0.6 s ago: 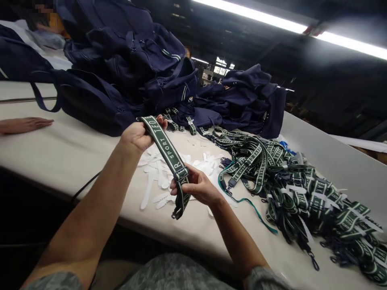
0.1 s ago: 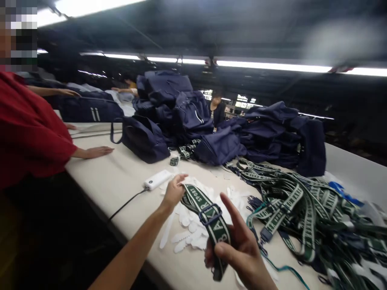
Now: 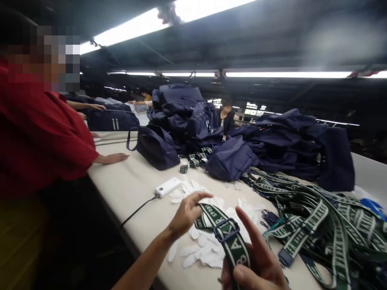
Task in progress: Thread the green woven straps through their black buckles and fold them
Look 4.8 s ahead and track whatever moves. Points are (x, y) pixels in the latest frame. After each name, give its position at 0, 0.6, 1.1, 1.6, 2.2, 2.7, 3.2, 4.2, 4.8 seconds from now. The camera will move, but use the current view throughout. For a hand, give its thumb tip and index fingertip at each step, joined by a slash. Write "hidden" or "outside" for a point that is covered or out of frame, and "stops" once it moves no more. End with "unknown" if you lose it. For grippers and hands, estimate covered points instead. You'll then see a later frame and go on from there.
green woven strap with black buckle: (225, 232) (231, 239) (221, 234) (216, 236) (215, 259) (220, 251) (219, 256) (162, 241) (165, 233)
white tie strip: (174, 250) (174, 250) (174, 250) (174, 250) (174, 250) (174, 250) (174, 250) (176, 244) (189, 251)
left hand: (207, 207)/(211, 198) (238, 270)/(239, 244) (227, 240)/(225, 234) (226, 233)/(225, 234) (221, 259)/(221, 261) (224, 248)/(225, 260) (220, 254)/(220, 269) (163, 242)/(165, 240) (163, 238)/(166, 236)
right hand: (237, 261)/(239, 209) (234, 227)/(248, 210) (230, 208)/(231, 200) (224, 205)/(216, 207) (230, 220)/(227, 222) (222, 215)/(223, 219) (230, 216)/(222, 224) (174, 232)/(183, 227) (179, 228)/(178, 230)

